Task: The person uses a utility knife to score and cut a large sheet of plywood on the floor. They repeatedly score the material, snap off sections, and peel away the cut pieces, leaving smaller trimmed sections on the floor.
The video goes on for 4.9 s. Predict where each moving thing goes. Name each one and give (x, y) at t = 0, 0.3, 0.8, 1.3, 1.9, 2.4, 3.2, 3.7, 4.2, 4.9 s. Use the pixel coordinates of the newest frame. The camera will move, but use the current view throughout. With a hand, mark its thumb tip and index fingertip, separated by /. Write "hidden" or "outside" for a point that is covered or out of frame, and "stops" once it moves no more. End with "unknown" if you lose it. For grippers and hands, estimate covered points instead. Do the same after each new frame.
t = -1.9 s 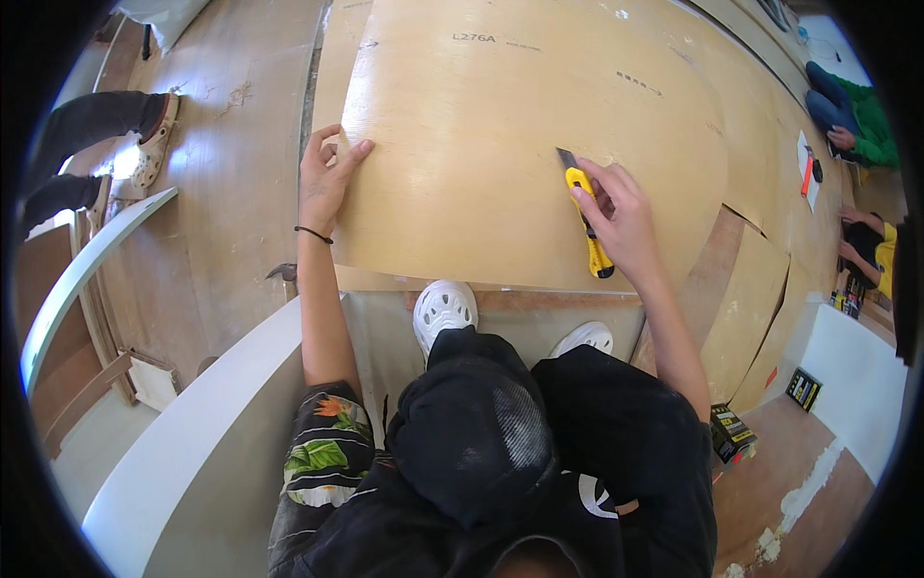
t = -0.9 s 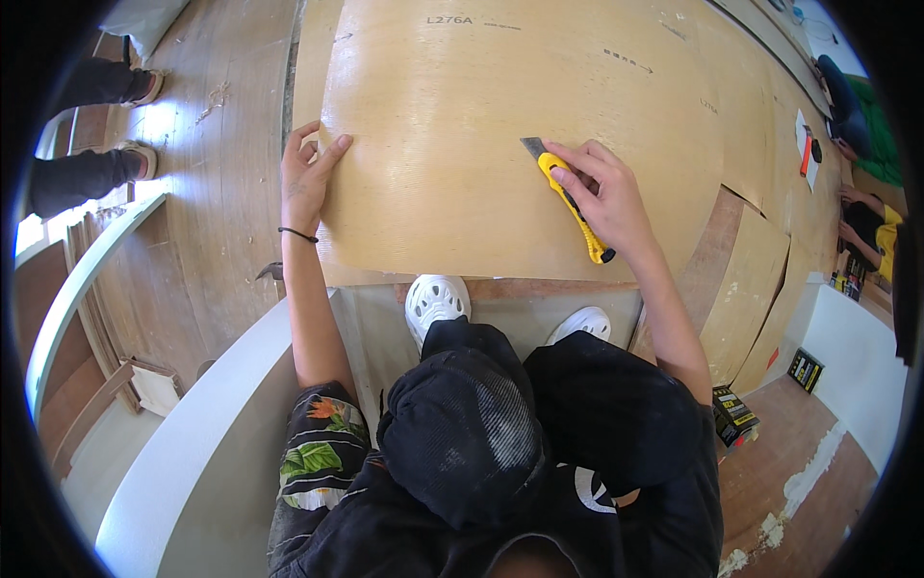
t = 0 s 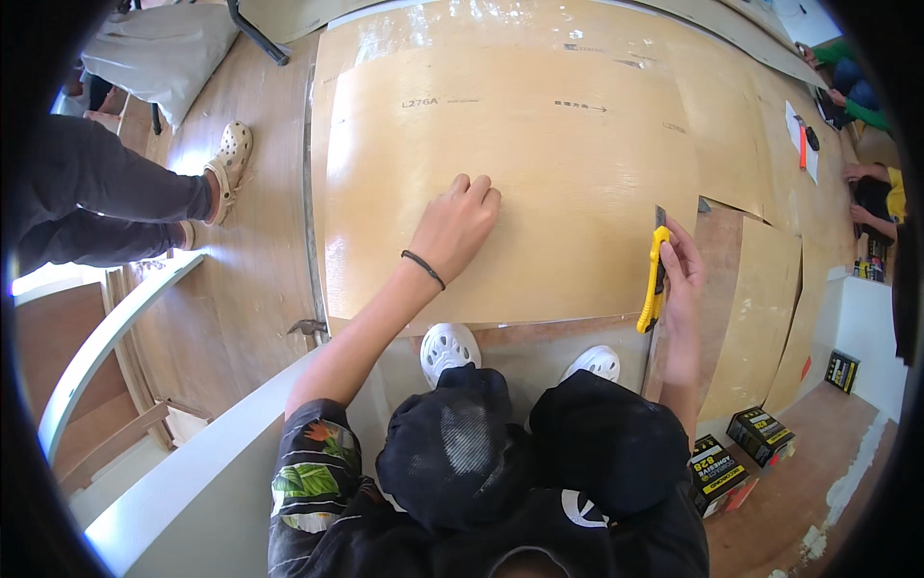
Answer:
yellow utility knife: (654, 272) (702, 272) (775, 311) (823, 348) (835, 366) hidden (820, 457) (720, 442) hidden hidden
tan laminate sheet: (511, 181) (521, 175) (537, 177) stops
left hand: (475, 216)/(476, 211) (474, 197)/(479, 192) (461, 191)/(461, 182) (358, 61)/(355, 65) outside (550, 17)/(550, 14) (634, 54)/(615, 36) (644, 72)/(626, 76) (305, 181)/(298, 173) (450, 187)/(437, 166)
right hand: (660, 242)/(661, 217) (672, 248)/(672, 226) (713, 265)/(698, 253) (746, 306)/(724, 305) (758, 319)/(738, 312) (792, 388)/(797, 361) (735, 406)/(755, 376) (646, 439)/(673, 426) (683, 286)/(680, 269) (774, 75)/(779, 83)

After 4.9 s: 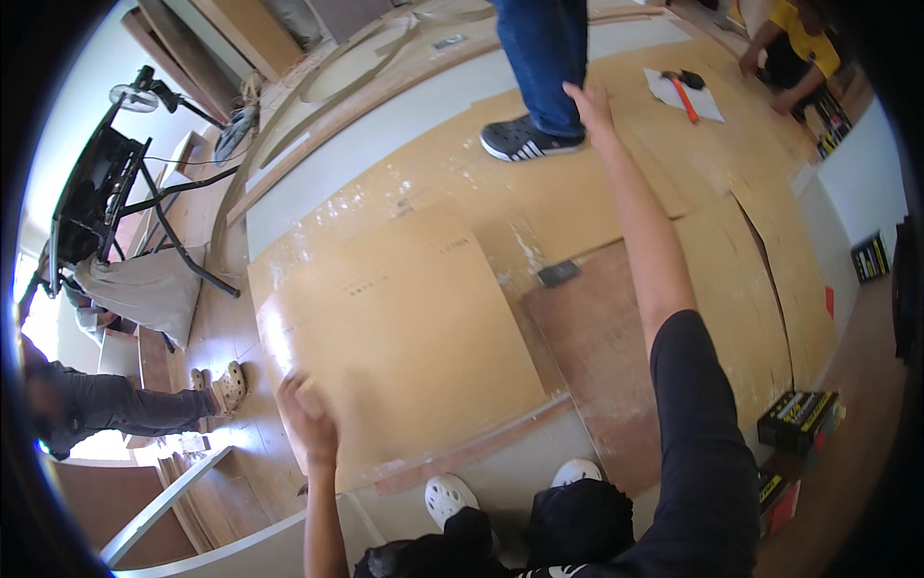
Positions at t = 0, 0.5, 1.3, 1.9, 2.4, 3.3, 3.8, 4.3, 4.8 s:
tan laminate sheet: (570, 188) (570, 188) (570, 188) (579, 180) (574, 155) (703, 335) (759, 329) (842, 288) (417, 346)
left hand: (313, 391)/(301, 380) (382, 288)/(358, 274) (378, 288)/(359, 274) (373, 288)/(356, 275) (369, 283)/(353, 272) (434, 274)/(421, 253) (468, 312)/(479, 314) (392, 200)/(461, 182) (262, 385)/(276, 374)
right hand: (559, 83)/(586, 78) (461, 24)/outside (653, 217)/(670, 236) (667, 213)/(681, 229) (624, 181)/(636, 174) (772, 324)/(777, 302) unknown

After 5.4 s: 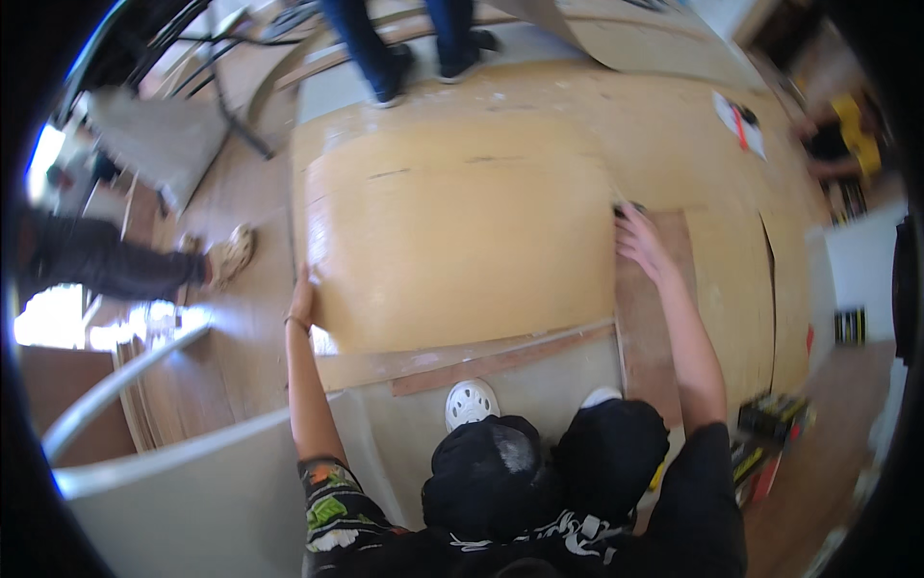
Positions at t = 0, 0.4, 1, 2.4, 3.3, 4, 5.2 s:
tan laminate sheet: (464, 231) (464, 231) (464, 231) hidden (640, 268) (761, 94) (805, 273)
tan laminate sheet: (462, 231) (476, 253) (453, 275) (663, 234) (677, 264) (789, 116) (849, 249)
left hand: (305, 262)/(328, 273) (288, 269)/(297, 267) (304, 304)/(307, 309) (506, 22)/(503, 31) (598, 120)/(591, 115) outside (675, 161)/(664, 141)
right hand: (626, 208)/(618, 209) (597, 229)/(598, 207) (614, 238)/(608, 223) (714, 362)/(706, 335) (669, 382)/(669, 369) (865, 338)/(879, 340) (881, 279)/(881, 268)

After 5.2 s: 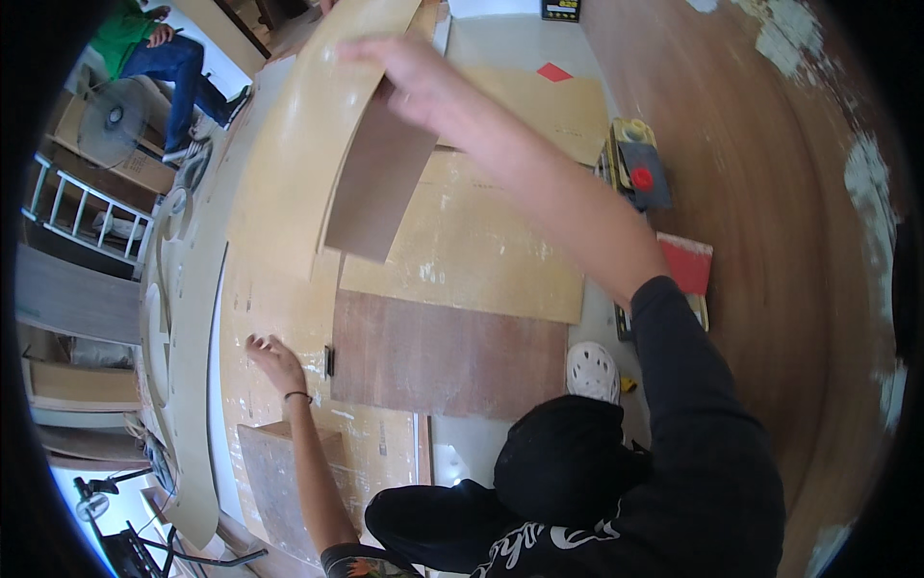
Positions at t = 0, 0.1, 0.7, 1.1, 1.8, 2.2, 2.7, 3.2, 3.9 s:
tan laminate sheet: (378, 181) (392, 98) (514, 44) (518, 32) (526, 80) (515, 67) hidden hidden hidden
tan laminate sheet: (310, 130) (314, 94) outside outside (522, 67) (513, 57) (516, 76) stops
left hand: (268, 335)/(254, 335) (315, 313)/(301, 311) (443, 261)/(427, 257) (370, 307)/(359, 316) (374, 329)/(367, 340) (374, 329)/(367, 341) (375, 327)/(368, 340) (371, 319)/(370, 331) (316, 358)/(303, 358)
right hand: (339, 48)/(342, 32) outside outside outside (544, 88)/(549, 90) (537, 73)/(534, 78) (501, 187)/(515, 172) (567, 271)/(573, 252) (594, 270)/(603, 264)

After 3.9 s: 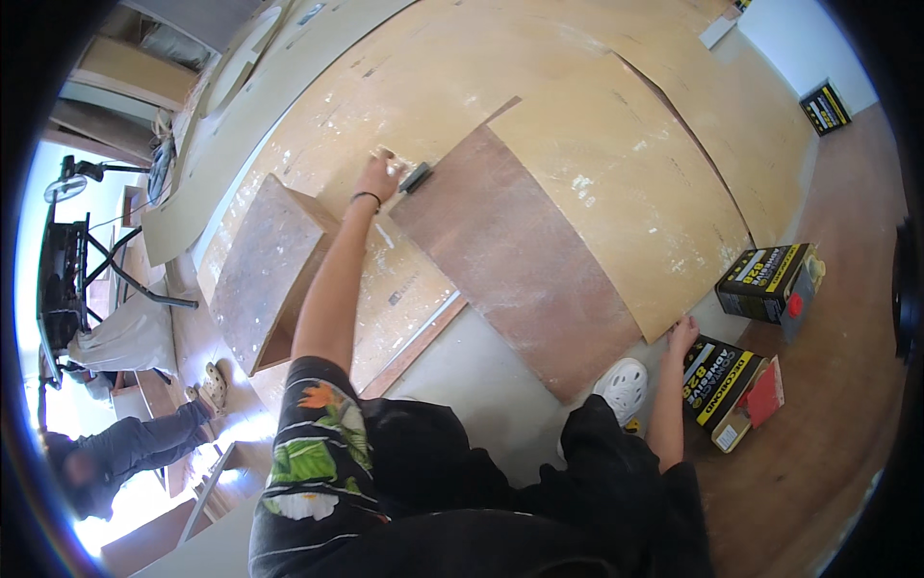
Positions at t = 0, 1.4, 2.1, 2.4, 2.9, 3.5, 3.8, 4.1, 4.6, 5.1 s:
tan laminate sheet with white stains: (628, 195) (632, 174) outside (618, 170) (482, 232) (499, 288) (530, 228) (508, 248) (505, 203) (527, 190)
dark sanding block: (414, 178) (356, 172) stops
left hand: (407, 166)/(390, 157) (431, 375)/(417, 356) (467, 136)/(534, 124) (417, 159)/(478, 123) (256, 239)/(281, 210) (289, 251)/(328, 245) (295, 205)/(319, 197) (324, 168)/(317, 164) (322, 156)/(314, 138) (327, 107)/(338, 108)
right hand: (684, 314)/(690, 315) (718, 272)/(711, 276) unknown

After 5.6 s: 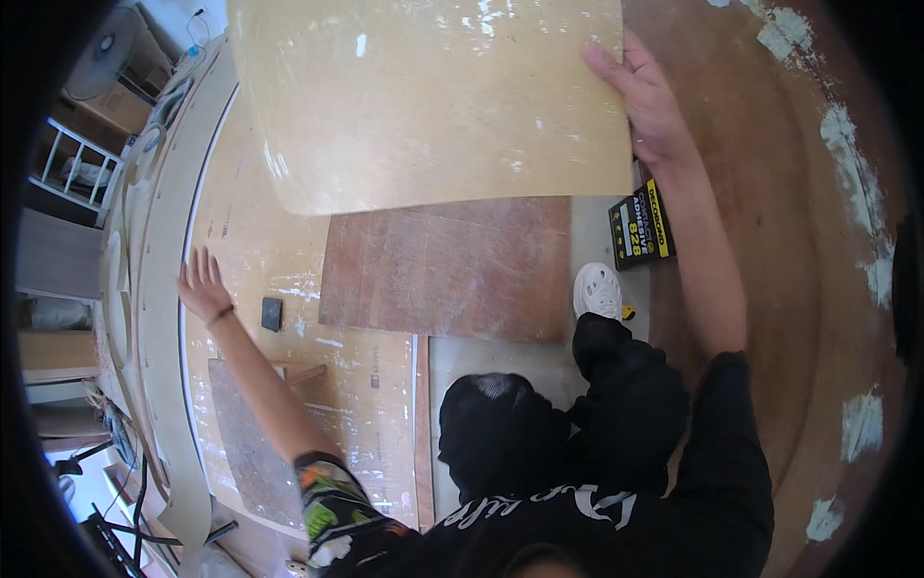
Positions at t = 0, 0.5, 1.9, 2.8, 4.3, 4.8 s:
tan laminate sheet with white stains: (440, 94) (421, 119) (436, 256) (435, 256) (441, 247) (441, 247)
tan laminate sheet: (497, 61) (497, 61) (497, 61) (497, 61) (503, 15) (485, 51)
brown plywood board: (445, 270) (445, 270) (572, 295) (552, 263) stops
left hand: (176, 269)/(185, 259) (257, 191)/(291, 169) (384, 350)/(397, 346) (423, 351)/(436, 347) (427, 374)/(395, 364) (417, 129)/(419, 147)
right hand: (594, 50)/(572, 27) (492, 67)/(476, 41) (565, 238)/(572, 239) (563, 226)/(572, 230) (505, 35)/(497, 26) (467, 76)/(460, 66)

